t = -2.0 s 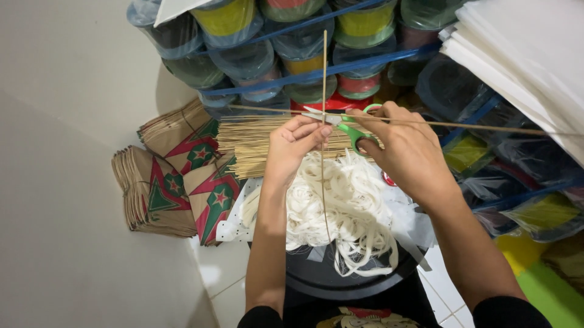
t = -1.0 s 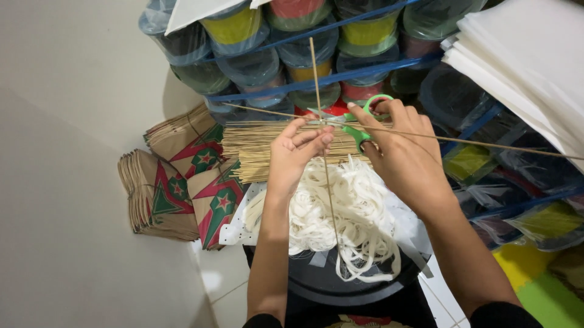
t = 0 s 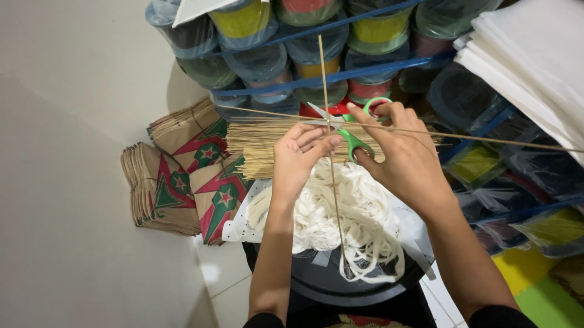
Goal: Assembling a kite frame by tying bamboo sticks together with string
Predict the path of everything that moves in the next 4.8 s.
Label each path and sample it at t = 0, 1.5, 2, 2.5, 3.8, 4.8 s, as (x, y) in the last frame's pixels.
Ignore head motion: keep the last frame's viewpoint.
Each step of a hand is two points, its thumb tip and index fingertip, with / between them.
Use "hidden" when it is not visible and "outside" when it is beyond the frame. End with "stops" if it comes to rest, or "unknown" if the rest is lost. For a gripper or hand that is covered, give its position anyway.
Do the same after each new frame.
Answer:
crossed bamboo stick kite frame: (328, 121) (341, 122) (346, 122) (340, 121) (323, 125) (312, 122)
green-handled scissors: (342, 126) (347, 123) (349, 124) (362, 119) (372, 136) (369, 135)
left hand: (340, 140)/(326, 132) (352, 142)/(321, 106) (357, 142)/(325, 104) (352, 141)/(316, 102) (336, 140)/(314, 112) (326, 136)/(304, 109)
right hand: (358, 151)/(348, 107) (361, 146)/(360, 106) (362, 149)/(359, 111) (373, 147)/(372, 105) (376, 146)/(380, 139) (360, 166)/(356, 166)

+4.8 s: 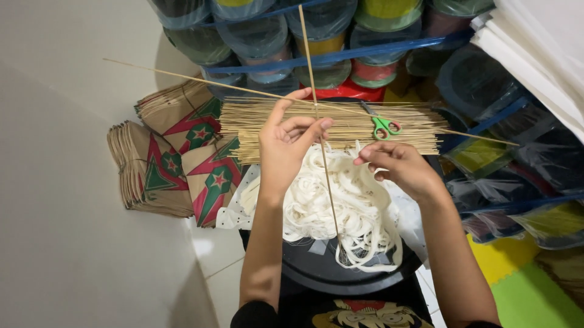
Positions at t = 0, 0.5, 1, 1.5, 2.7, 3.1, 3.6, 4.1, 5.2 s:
crossed bamboo stick kite frame: (316, 105) (294, 98) (286, 94) (288, 95) (324, 96) (332, 96) (343, 95) (346, 96) (341, 91)
left hand: (331, 121)/(307, 91) (309, 114)/(285, 83) (298, 109)/(281, 83) (301, 111)/(284, 83) (336, 110)/(321, 90) (342, 109)/(329, 90) (335, 99)/(338, 91) (344, 112)/(338, 93) (312, 112)/(313, 104)
right hand: (363, 153)/(359, 153) (400, 139)/(394, 136) (436, 135)/(429, 130) (436, 128)/(426, 123) (380, 118)/(372, 109) (346, 122)/(342, 115) (336, 120)/(331, 113) (337, 126)/(334, 117) (339, 125)/(333, 114)

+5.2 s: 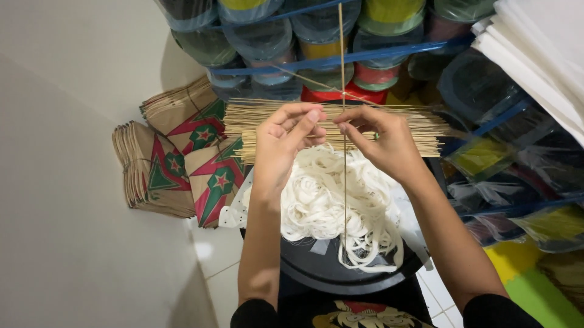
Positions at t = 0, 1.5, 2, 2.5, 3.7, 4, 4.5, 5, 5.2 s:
crossed bamboo stick kite frame: (343, 93) (346, 99) (352, 97) (348, 100) (357, 102) (361, 105) (371, 106) stops
left hand: (314, 112)/(315, 105) (339, 102)/(336, 93) (329, 112)/(329, 102) (323, 113)/(322, 94) (355, 137)/(348, 113) (356, 132)/(352, 121) (356, 125)/(356, 117) (356, 122)/(358, 117) (354, 120)/(356, 116)
right hand: (340, 126)/(335, 115) (348, 106)/(349, 88) (353, 105)/(354, 90) (350, 106)/(350, 93) (357, 109)/(359, 93) (357, 111)/(360, 96) (372, 114)/(374, 99) (368, 117)/(369, 98) (370, 119)/(371, 99)

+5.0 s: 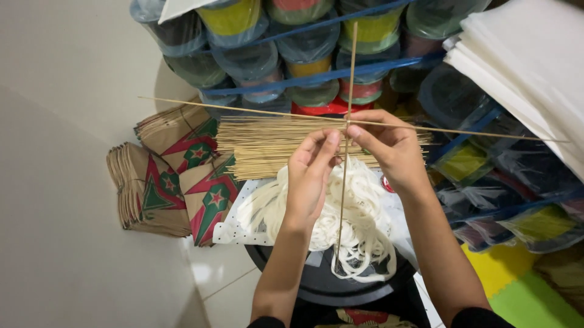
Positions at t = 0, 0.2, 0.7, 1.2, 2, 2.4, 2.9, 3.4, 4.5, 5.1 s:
crossed bamboo stick kite frame: (349, 121) (349, 122) (347, 124) (345, 122) (345, 123) (343, 123) (348, 119) (344, 121) (338, 128) (327, 126)
left hand: (336, 135)/(338, 130) (333, 133)/(336, 129) (338, 137)/(340, 128) (341, 137)/(340, 129) (344, 135)/(341, 126) (342, 136)/(340, 126) (331, 137)/(330, 129) (337, 142)/(335, 132) (336, 133)/(329, 118) (329, 129)/(325, 120)
right hand: (347, 130)/(347, 113) (349, 132)/(349, 113) (348, 135)/(348, 115) (347, 134)/(347, 117) (347, 133)/(346, 117) (344, 136)/(344, 117) (352, 129)/(352, 111) (347, 132)/(346, 112) (340, 137)/(340, 118) (339, 143)/(344, 112)

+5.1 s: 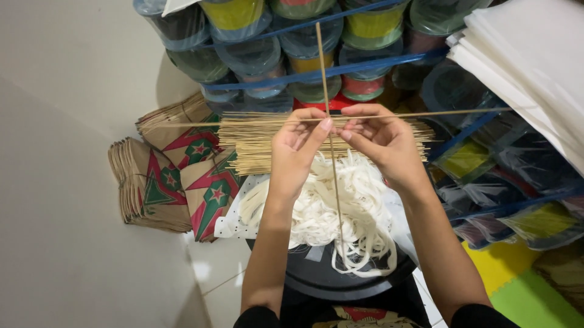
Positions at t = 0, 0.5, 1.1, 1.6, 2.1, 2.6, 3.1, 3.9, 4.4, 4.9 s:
crossed bamboo stick kite frame: (328, 119) (323, 121) (328, 116) (331, 113) (334, 112) (336, 113) (336, 113) (330, 110) (303, 107) (348, 111)
left hand: (330, 122)/(327, 114) (324, 124)/(321, 116) (328, 120)/(325, 111) (332, 118)/(327, 108) (334, 114)/(331, 104) (337, 116)/(333, 107) (337, 117)/(335, 108) (329, 112)/(327, 103) (301, 109)/(298, 101) (350, 115)/(345, 106)
right hand: (340, 137)/(346, 107) (354, 132)/(352, 117) (358, 133)/(355, 121) (360, 130)/(357, 120) (351, 125)/(348, 116) (353, 129)/(351, 121) (350, 135)/(348, 126) (347, 132)/(350, 118) (403, 127)/(406, 113) (357, 134)/(363, 117)

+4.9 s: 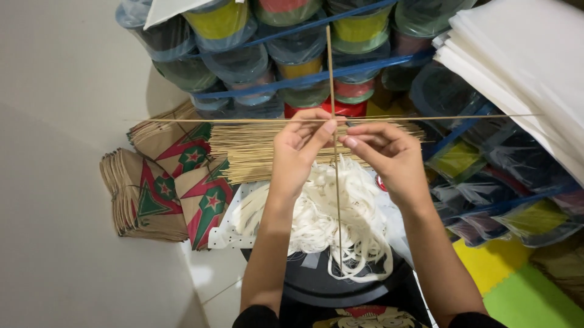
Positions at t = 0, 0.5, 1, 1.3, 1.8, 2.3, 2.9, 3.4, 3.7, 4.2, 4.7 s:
crossed bamboo stick kite frame: (334, 119) (335, 119) (337, 121) (339, 124) (341, 124) (340, 125) (342, 124) (345, 128) (341, 126) stops
left hand: (336, 124)/(331, 114) (334, 121)/(332, 112) (336, 123)/(333, 114) (336, 127)/(334, 117) (340, 127)/(339, 117) (338, 128)/(336, 117) stops
right hand: (344, 141)/(349, 124) (338, 144)/(341, 127) (343, 143)/(347, 127) (347, 141)/(350, 126) (346, 142)/(349, 129) (349, 145)/(352, 133) (352, 160)/(352, 150) (358, 151)/(352, 145) (351, 151)/(351, 139) (349, 149)/(352, 140) (344, 150)/(347, 142)

